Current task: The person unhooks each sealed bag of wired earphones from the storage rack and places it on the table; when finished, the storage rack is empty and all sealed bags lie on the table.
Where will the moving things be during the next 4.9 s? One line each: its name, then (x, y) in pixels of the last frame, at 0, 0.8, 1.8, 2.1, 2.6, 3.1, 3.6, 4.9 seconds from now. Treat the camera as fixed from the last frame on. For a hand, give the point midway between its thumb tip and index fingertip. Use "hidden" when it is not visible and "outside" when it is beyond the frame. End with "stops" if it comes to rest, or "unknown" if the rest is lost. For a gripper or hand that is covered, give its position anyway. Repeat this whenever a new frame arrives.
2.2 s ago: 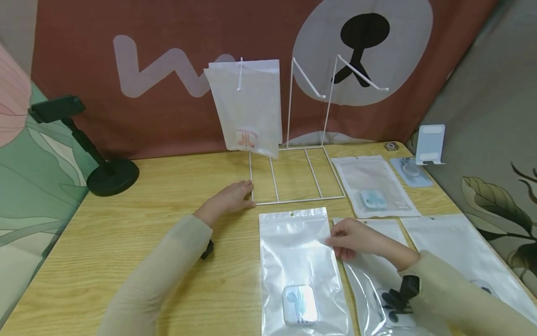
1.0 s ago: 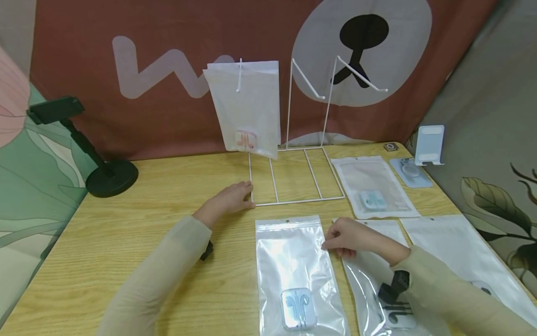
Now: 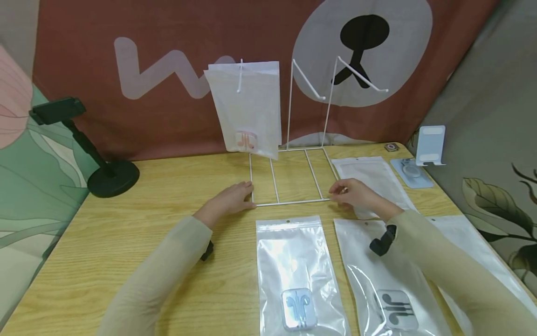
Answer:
clear sealed bag with pink earphones: (246, 113) (246, 113) (246, 113) (249, 115) (243, 115) (244, 119) (246, 127) (243, 145)

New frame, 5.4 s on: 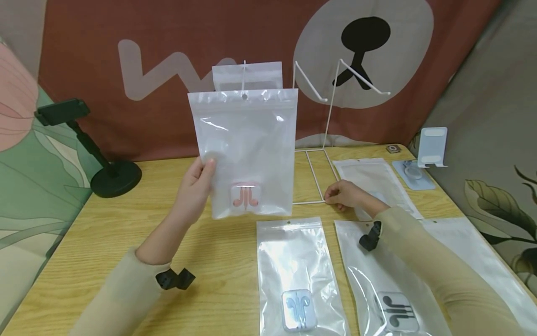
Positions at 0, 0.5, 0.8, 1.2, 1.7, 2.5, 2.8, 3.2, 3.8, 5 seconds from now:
clear sealed bag with pink earphones: (247, 154) (233, 196) (218, 222) (212, 246) (215, 264) (215, 271) stops
frosted sealed bag with dark gray earphones: (248, 78) (248, 78) (248, 78) (248, 78) (248, 78) (248, 78) (248, 78) (248, 78) (248, 78) (252, 104)
left hand: (217, 157) (202, 195) (191, 217) (187, 237) (191, 254) (185, 267) (180, 262) (188, 208) (217, 138) (221, 97)

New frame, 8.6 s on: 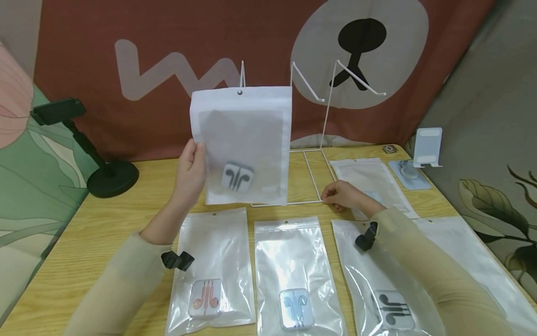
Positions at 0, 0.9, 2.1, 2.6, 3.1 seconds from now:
frosted sealed bag with dark gray earphones: (243, 146) (194, 141) hidden (120, 265) (123, 273)
left hand: (207, 146) (153, 148) unknown

